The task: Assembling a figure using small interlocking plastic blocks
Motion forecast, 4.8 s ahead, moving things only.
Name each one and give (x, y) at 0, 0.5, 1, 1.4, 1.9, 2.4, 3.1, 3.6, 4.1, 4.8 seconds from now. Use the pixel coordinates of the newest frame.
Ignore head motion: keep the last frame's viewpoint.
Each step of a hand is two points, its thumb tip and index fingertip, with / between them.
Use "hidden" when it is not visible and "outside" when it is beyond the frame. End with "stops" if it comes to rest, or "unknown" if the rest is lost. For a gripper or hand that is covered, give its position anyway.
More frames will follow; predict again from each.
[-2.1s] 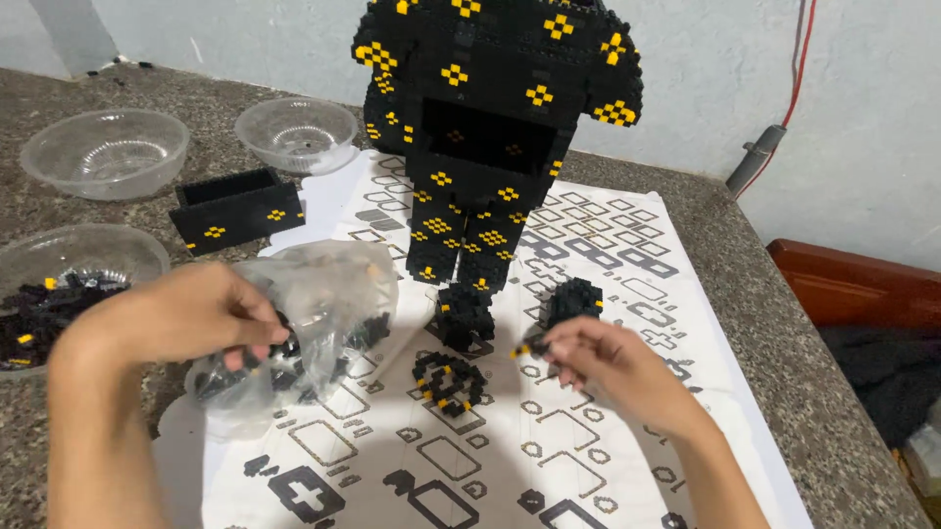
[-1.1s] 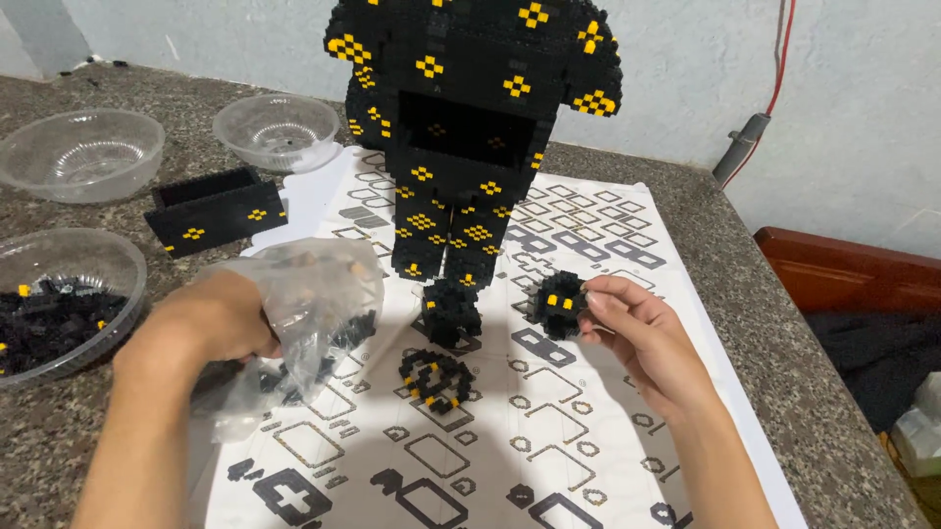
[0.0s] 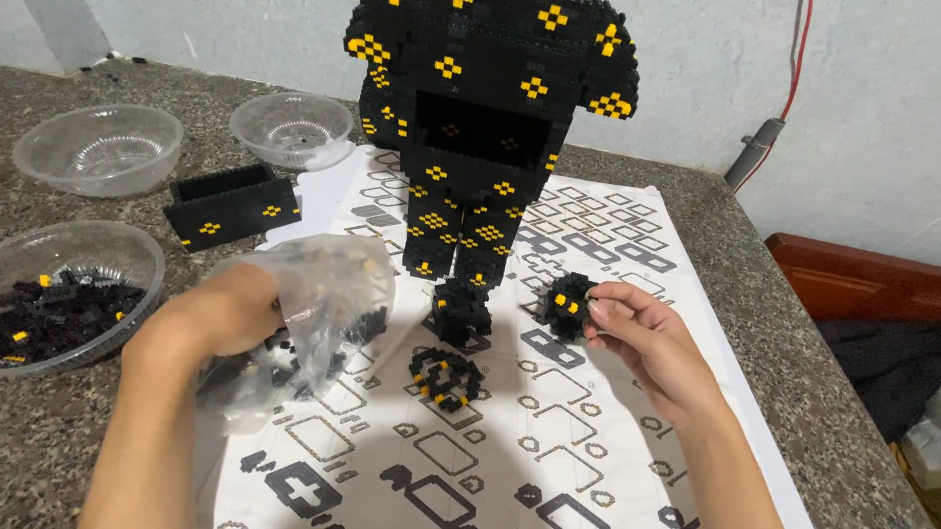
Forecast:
small black and yellow brick strip assembly: (572, 304) (572, 305) (572, 305) (572, 307) (571, 306) (576, 302) (545, 325) (523, 338) (512, 347) (508, 352)
clear plastic bag of bricks: (306, 326) (304, 326) (303, 321) (307, 321) (307, 321) (307, 323) (281, 325) stops
left hand: (260, 314)/(293, 315) (244, 321)/(268, 314) (243, 326)/(259, 326) (254, 311)/(281, 321) (294, 297)/(299, 303) (279, 308)/(307, 296) (424, 263)/(445, 243) (477, 314)/(483, 300) (492, 332)/(497, 317) (495, 332)/(501, 316)
right hand: (594, 310)/(588, 297) (593, 311)/(586, 298) (593, 312)/(588, 298) (594, 312)/(589, 298) (596, 313)/(589, 298) (594, 311)/(592, 291) (563, 324)/(555, 297) (536, 347)/(537, 309) (525, 363)/(528, 318) (520, 365)/(519, 320)

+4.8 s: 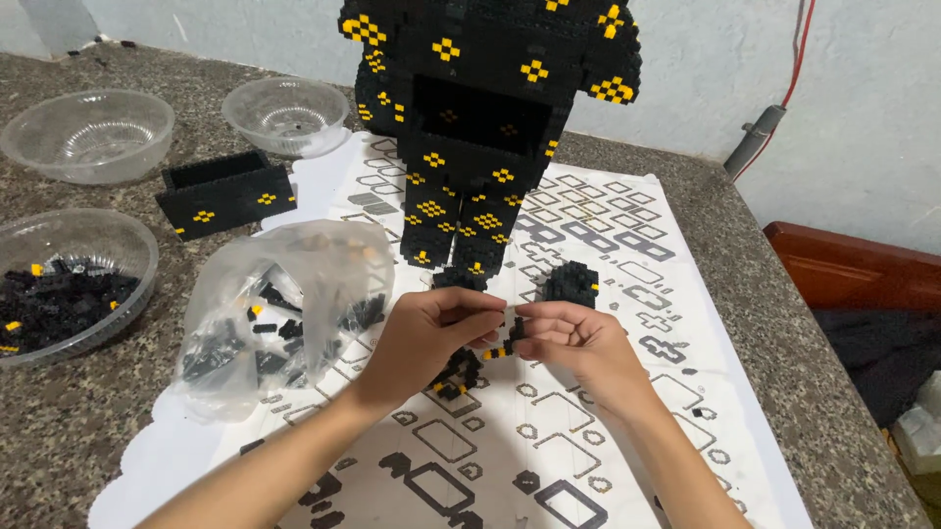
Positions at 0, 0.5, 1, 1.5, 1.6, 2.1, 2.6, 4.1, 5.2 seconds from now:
left hand: (496, 321)/(502, 305) (497, 321)/(503, 309) (500, 324)/(504, 310) (502, 324)/(505, 310) (500, 322)/(504, 310) (500, 323)/(505, 315) (501, 323)/(508, 318) (505, 325)/(511, 321) (512, 334)/(513, 325)
right hand: (521, 354)/(520, 309) (514, 350)/(515, 327) (514, 351)/(516, 333) (512, 352)/(512, 335) (511, 351)/(512, 336) (513, 352)/(521, 349) (513, 353)/(530, 354) (517, 358)/(522, 349) (519, 367)/(525, 364)

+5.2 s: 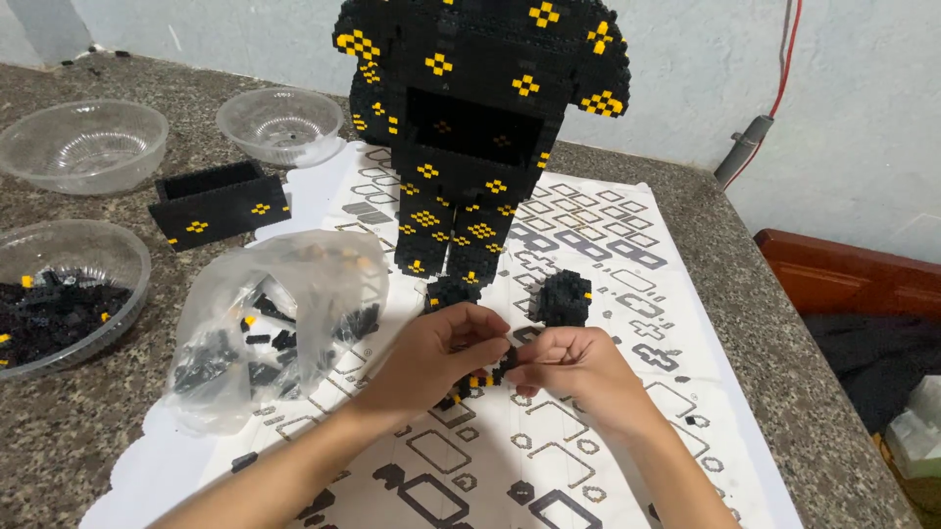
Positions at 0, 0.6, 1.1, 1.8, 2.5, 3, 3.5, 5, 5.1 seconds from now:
small black and yellow brick strip assembly: (497, 369) (498, 372) (498, 374) (518, 401) (521, 399) stops
small white plastic hammer: hidden hidden hidden (415, 291) (513, 332) (521, 344) (525, 348) (524, 324) (526, 323)
left hand: (505, 344)/(506, 335) (507, 353)/(509, 330) (482, 328)/(485, 317) (392, 324)/(396, 316) (482, 340)/(504, 328) (494, 351)/(519, 342) (493, 357)/(526, 347) (490, 338)/(517, 324) (492, 339)/(518, 327)
right hand: (512, 376)/(517, 374) (515, 373)/(530, 372) (511, 383)/(508, 347) (522, 412)/(513, 366) (534, 407)/(528, 369) (531, 399)/(547, 389) (530, 396)/(548, 384) (542, 400)/(549, 382) (540, 398)/(548, 380)

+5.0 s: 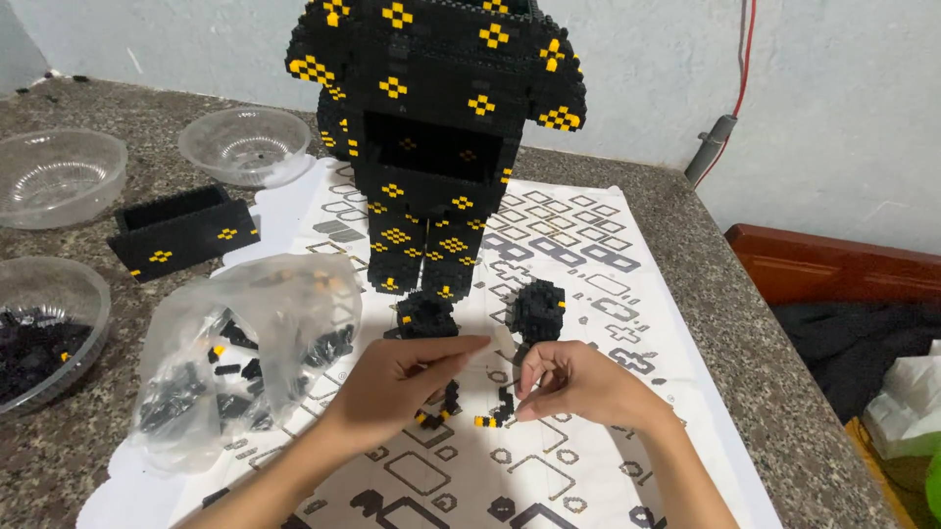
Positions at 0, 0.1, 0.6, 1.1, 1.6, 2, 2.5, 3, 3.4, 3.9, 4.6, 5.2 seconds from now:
clear plastic bag of bricks: (243, 359) (243, 359) (243, 359) (243, 359) (243, 359) (243, 359) (243, 359) (243, 359) (243, 359) (256, 362) (274, 359) (282, 338)
small white plastic hammer: (494, 341) (496, 340) (506, 390) (510, 374) (504, 393) (506, 386) (381, 261) (377, 299) hidden hidden hidden hidden
left hand: (460, 358)/(487, 341) (462, 359)/(488, 344) (470, 390)/(510, 380) (478, 383)/(504, 374) (465, 397)/(503, 392) (477, 389)/(497, 381) (368, 279)/(381, 257) (361, 319)/(376, 298) (277, 228)/(288, 228) (271, 326)/(292, 315) (269, 337)/(316, 335) (257, 353)/(310, 283)
right hand: (518, 415)/(523, 396) (515, 413)/(522, 394) (514, 398)/(522, 389) (511, 398)/(521, 390) (510, 403)/(522, 392) (515, 415)/(520, 392) (499, 423)/(508, 395) (510, 401)/(512, 380) (509, 401)/(505, 376) stops

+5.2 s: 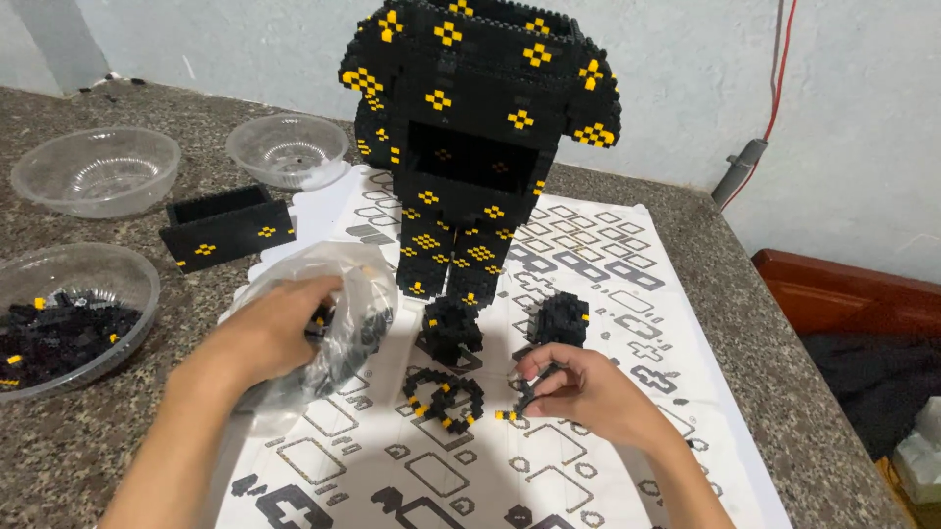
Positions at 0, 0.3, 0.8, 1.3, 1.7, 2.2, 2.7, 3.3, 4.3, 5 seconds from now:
small black and yellow brick strip assembly: (520, 400) (521, 398) (521, 398) (528, 368) (552, 325) (541, 336) (518, 358) (508, 371) (494, 379) (496, 380)
clear plastic bag of bricks: (316, 332) (318, 339) (311, 346) (313, 341) (321, 342) (291, 347) stops
left hand: (289, 346)/(341, 282) (298, 353)/(319, 328) (269, 335)/(304, 343) (285, 346)/(305, 346) (290, 350)/(309, 366) (395, 335)/(416, 330) (455, 333)/(462, 328) (470, 350)/(480, 345) (487, 367)/(494, 362) (489, 373)/(494, 364)
right hand: (526, 408)/(524, 382) (527, 408)/(521, 379) (526, 409)/(521, 381) (548, 388)/(534, 349) (572, 344)/(579, 304) (556, 348)/(560, 316) (531, 370)/(528, 329) (515, 369)/(511, 346) (502, 385)/(493, 353) (500, 387)/(493, 368)

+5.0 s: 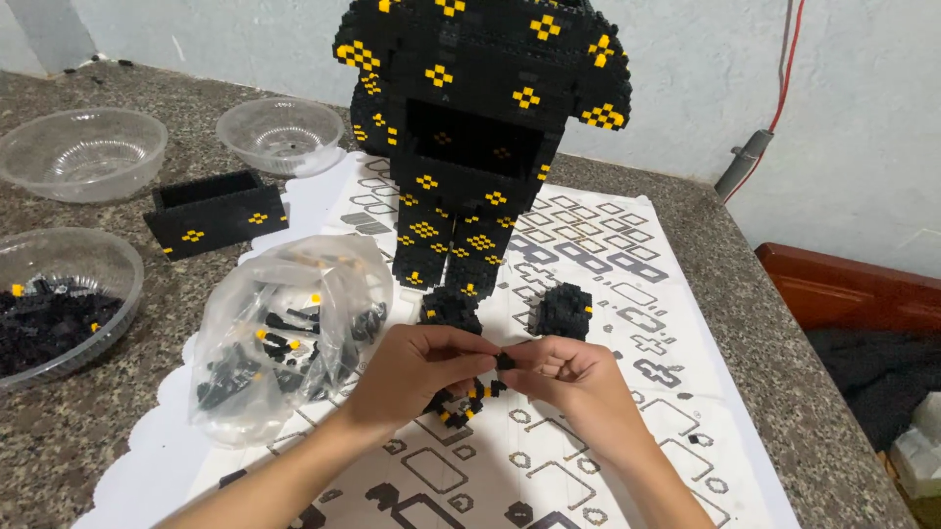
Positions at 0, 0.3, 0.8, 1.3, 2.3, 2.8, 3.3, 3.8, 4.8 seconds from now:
small black and yellow brick strip assembly: (498, 372) (498, 373) (497, 372) (496, 373) (493, 379) (540, 345) (545, 352) (539, 363) (536, 415)
rounded black brick assembly: (450, 310) (450, 310) (450, 310) (450, 310) (450, 310) (433, 326) (452, 331) stops
left hand: (491, 365)/(496, 356) (492, 362)/(495, 357) (492, 361)/(492, 355) (493, 361)/(494, 359) (494, 365)/(498, 351) (419, 312)/(412, 292) (436, 324)/(441, 306) (393, 351)/(402, 320) (472, 417)/(518, 378)
right hand: (502, 379)/(496, 360) (501, 377)/(494, 357) (501, 380)/(493, 357) (499, 380)/(489, 360) (502, 387)/(494, 345) (559, 343)/(554, 321) (561, 344)/(554, 325) (566, 358)/(555, 338) (541, 431)/(523, 367)

